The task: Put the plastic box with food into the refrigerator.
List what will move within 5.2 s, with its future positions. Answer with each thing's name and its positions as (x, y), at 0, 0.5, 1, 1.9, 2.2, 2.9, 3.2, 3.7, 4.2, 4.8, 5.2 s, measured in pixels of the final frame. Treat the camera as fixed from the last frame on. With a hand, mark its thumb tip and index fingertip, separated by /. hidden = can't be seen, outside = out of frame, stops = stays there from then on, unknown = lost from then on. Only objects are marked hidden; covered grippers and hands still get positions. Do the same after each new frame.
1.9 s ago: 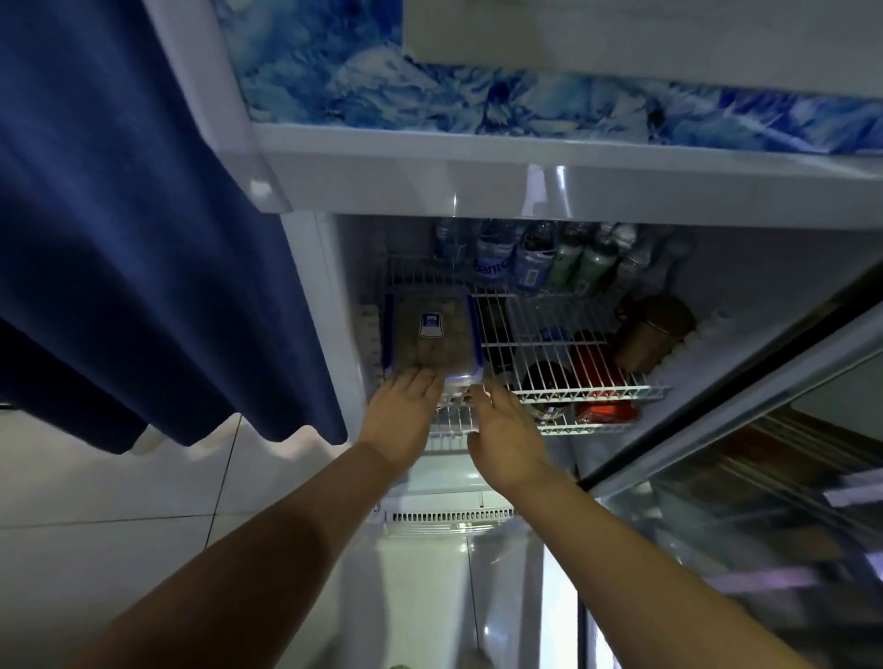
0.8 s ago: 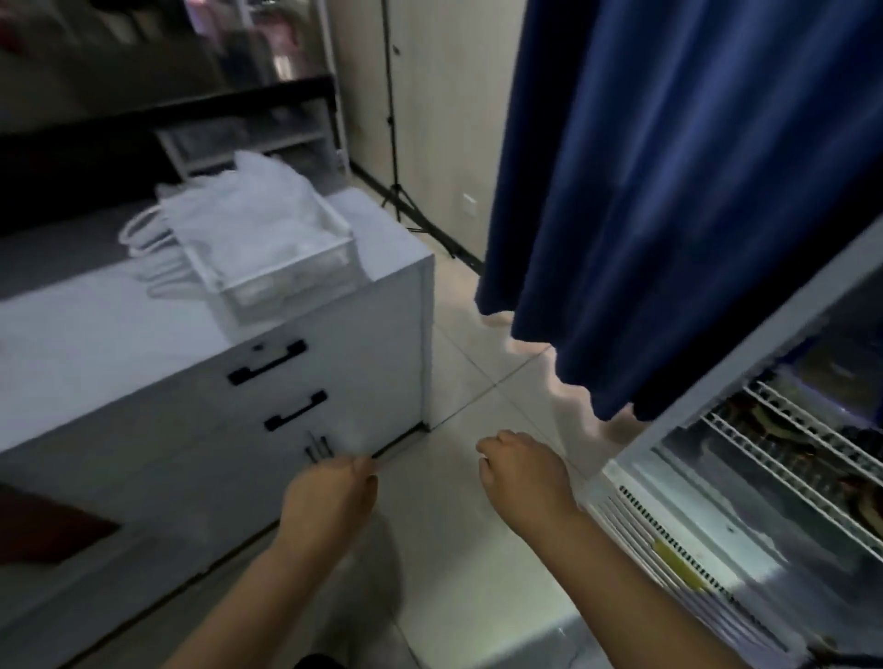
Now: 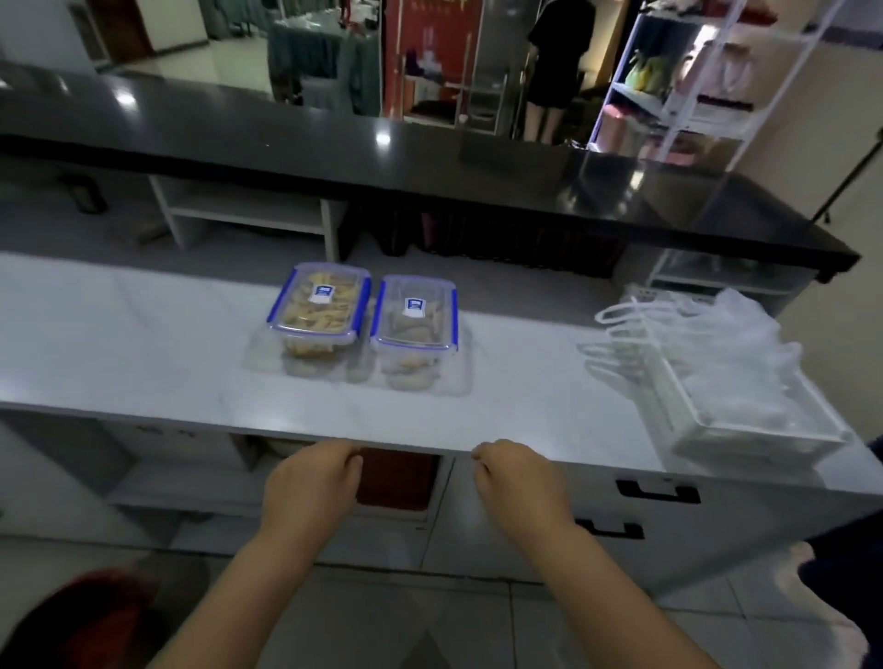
clear box of yellow food sticks: (320, 306) (320, 306) (321, 299) (333, 254) (458, 314) outside outside outside hidden hidden hidden
left hand: (353, 460)/(355, 459) (268, 337)/(268, 328) (284, 297)/(276, 307) (291, 252)/(296, 262) (419, 308)/(419, 317) outside outside outside outside outside outside
right hand: (484, 457)/(476, 458) (361, 335)/(356, 338) (338, 299)/(347, 288) (345, 283)/(366, 284) (469, 354)/(472, 358) outside outside outside unknown

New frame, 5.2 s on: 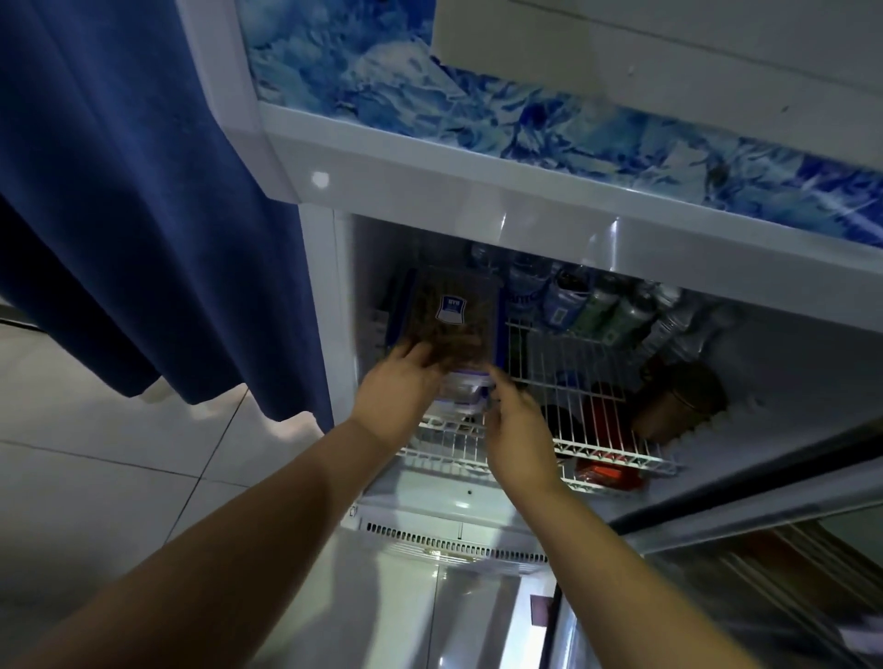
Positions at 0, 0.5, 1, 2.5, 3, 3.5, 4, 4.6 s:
left hand: (422, 404)/(436, 385) (383, 436)/(417, 389) outside unknown
right hand: (493, 413)/(487, 357) (473, 427)/(486, 369) outside unknown

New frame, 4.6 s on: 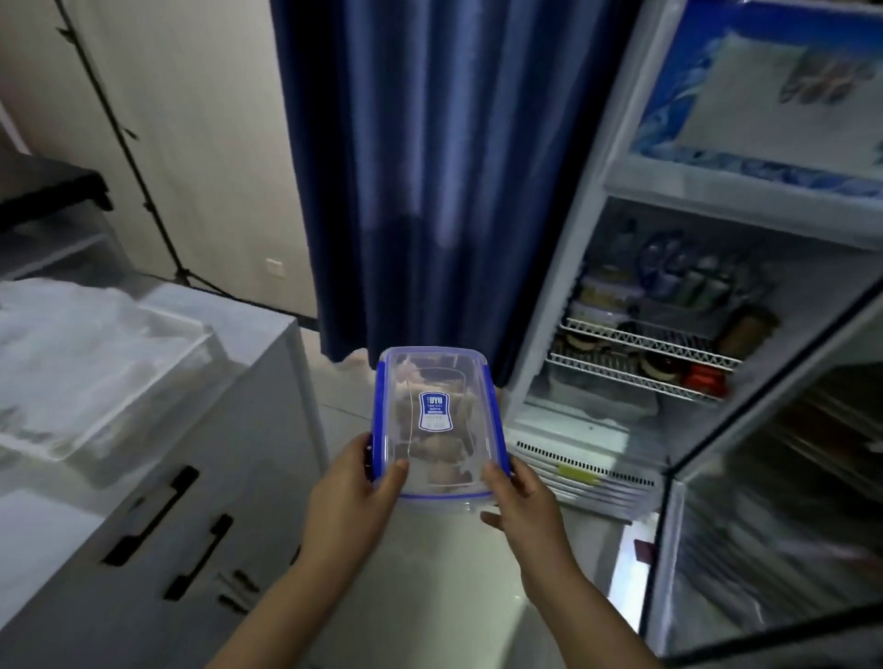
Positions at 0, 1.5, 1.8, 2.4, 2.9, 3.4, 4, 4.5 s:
clear box of pale food chunks: (436, 421) (672, 337) (672, 317) (663, 304) (660, 311) stops
glass refrigerator door: (786, 503) (786, 503) (786, 503) (786, 503) (786, 503) outside (820, 373) (734, 294)
left hand: (403, 458)/(389, 430) (631, 373)/(663, 353) (638, 354)/(663, 334) (649, 328)/(663, 312) (651, 348)/(671, 329) (775, 357)/(786, 355) (751, 384)/(764, 378) (703, 304)/(695, 283)
right hand: (485, 463)/(485, 448) (693, 359)/(696, 363) (690, 346)/(701, 331) (673, 343)/(682, 319) (711, 341)/(725, 318) outside outside (704, 319)/(712, 289)

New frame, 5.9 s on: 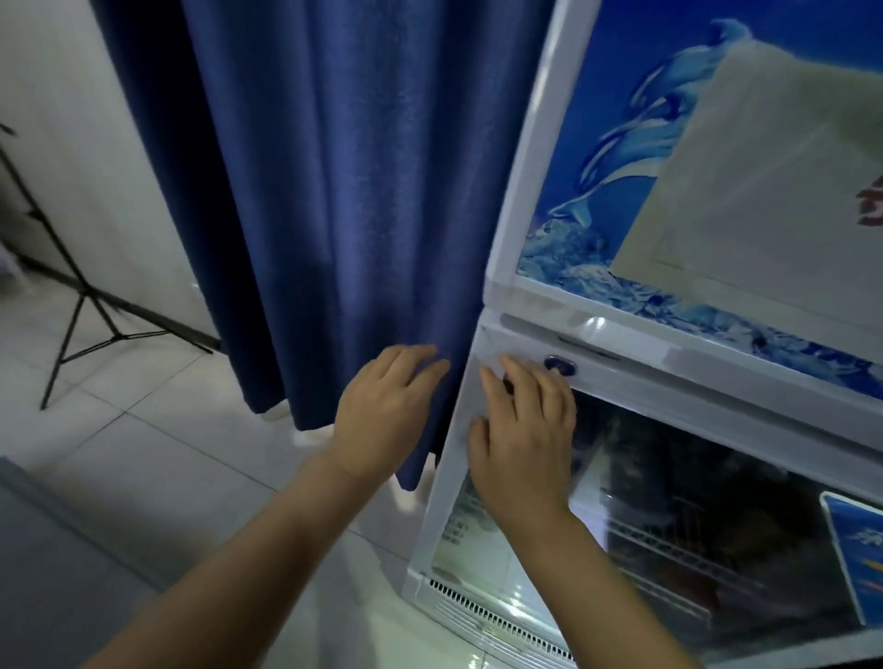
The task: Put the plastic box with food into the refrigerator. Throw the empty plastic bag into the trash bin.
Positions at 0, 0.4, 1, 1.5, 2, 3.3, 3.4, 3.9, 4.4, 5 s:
glass refrigerator door: (683, 517) (467, 467) hidden hidden hidden hidden hidden hidden hidden hidden
left hand: (425, 376)/(438, 360) (83, 514)/(94, 478) outside outside outside outside outside outside outside unknown
right hand: (488, 410)/(491, 365) (209, 444)/(197, 441) outside outside outside outside outside outside outside unknown

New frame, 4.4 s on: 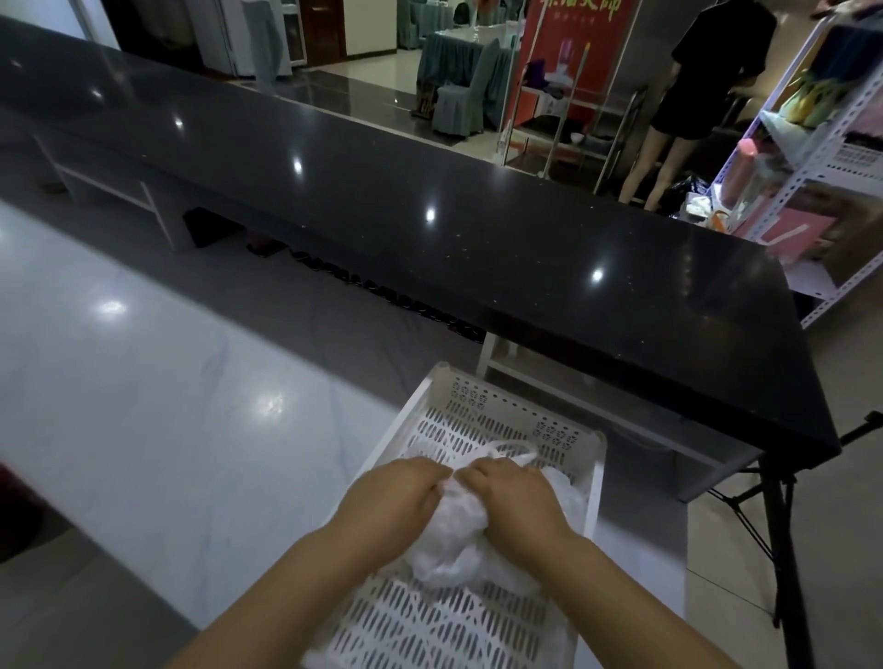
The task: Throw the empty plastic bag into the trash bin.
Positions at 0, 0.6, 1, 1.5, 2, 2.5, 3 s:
white plastic bag: (458, 524) (294, 439) outside outside outside outside outside
left hand: (439, 475)/(458, 449) (51, 550)/(74, 537) outside outside outside outside outside
right hand: (468, 511)/(450, 473) (288, 471)/(259, 440) outside outside outside outside outside

